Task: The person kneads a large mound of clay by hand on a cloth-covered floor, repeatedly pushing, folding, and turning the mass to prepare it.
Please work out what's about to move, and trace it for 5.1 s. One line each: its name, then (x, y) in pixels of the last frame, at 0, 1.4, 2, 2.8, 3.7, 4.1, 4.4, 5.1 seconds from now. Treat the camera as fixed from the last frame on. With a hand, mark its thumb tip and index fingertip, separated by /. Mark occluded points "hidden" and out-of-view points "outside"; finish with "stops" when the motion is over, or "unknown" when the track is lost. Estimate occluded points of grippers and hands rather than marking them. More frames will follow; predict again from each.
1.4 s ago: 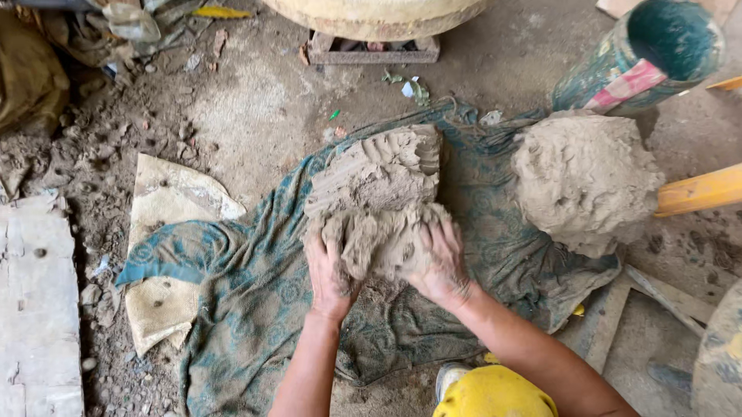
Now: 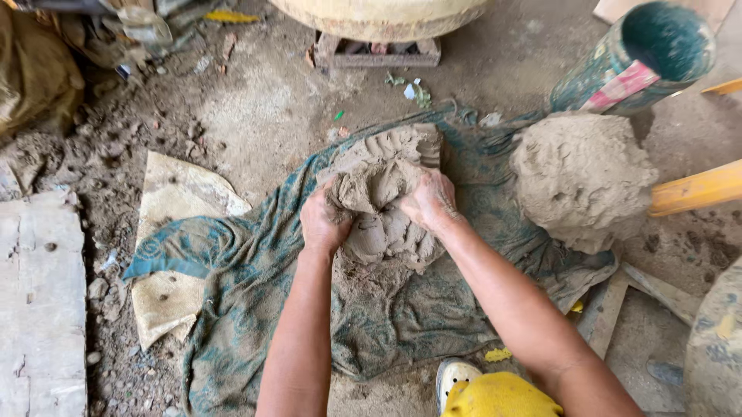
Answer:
gray lump of soft clay: (377, 199) (384, 213) (390, 211) (389, 263) (377, 236) (381, 244) (373, 213) (378, 241)
left hand: (351, 217)/(334, 175) (357, 215)/(335, 178) (354, 219)/(334, 178) (370, 302)/(348, 246) (380, 282)/(340, 208) (353, 272)/(348, 236) (347, 220)/(339, 195) (358, 269)/(354, 221)
right hand: (411, 203)/(408, 172) (531, 177)/(526, 165) (377, 257)/(377, 244) (402, 298)/(404, 237) (394, 277)/(409, 208) (388, 255)/(390, 225) (401, 209)/(401, 200) (394, 257)/(387, 225)

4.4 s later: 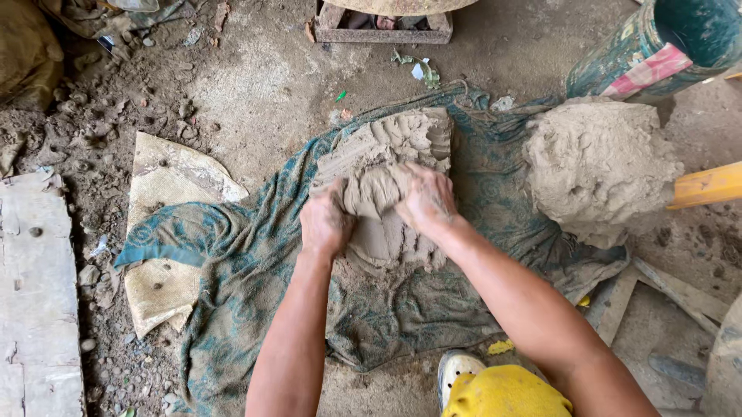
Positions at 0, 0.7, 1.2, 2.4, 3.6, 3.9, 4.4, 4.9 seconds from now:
gray lump of soft clay: (378, 203) (384, 234) (374, 207) (381, 209) (391, 224) (390, 215) (381, 213) (376, 217)
left hand: (350, 210)/(343, 184) (362, 263)/(359, 213) (365, 222)/(341, 175) (371, 215)/(351, 175) (361, 194)/(349, 180) (363, 218)/(348, 199) (367, 234)/(352, 198) (328, 244)/(261, 234)
right hand: (407, 199)/(407, 190) (400, 250)/(393, 217) (394, 214)/(392, 171) (393, 212)/(398, 175) (716, 376)/outside (372, 151)/(358, 93) (391, 213)/(372, 198) (388, 205)/(375, 173)

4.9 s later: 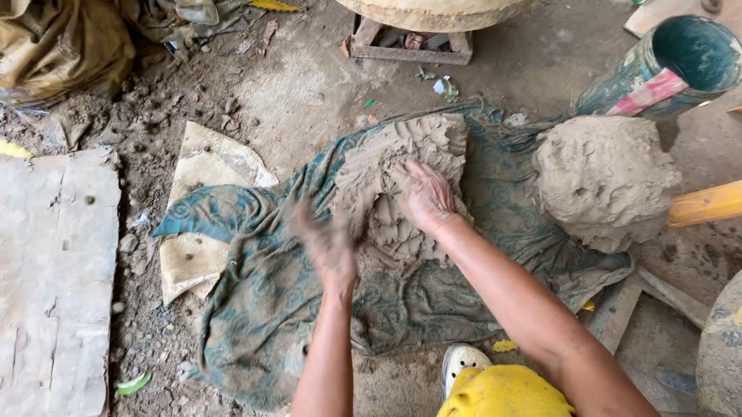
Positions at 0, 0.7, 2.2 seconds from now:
gray lump of soft clay: (392, 206) (395, 208) (418, 222)
left hand: (350, 216)/(291, 204) (361, 223)/(336, 209) (391, 253)/(376, 208)
right hand: (404, 196)/(394, 166) (408, 211)/(440, 161) (412, 258)/(462, 190)

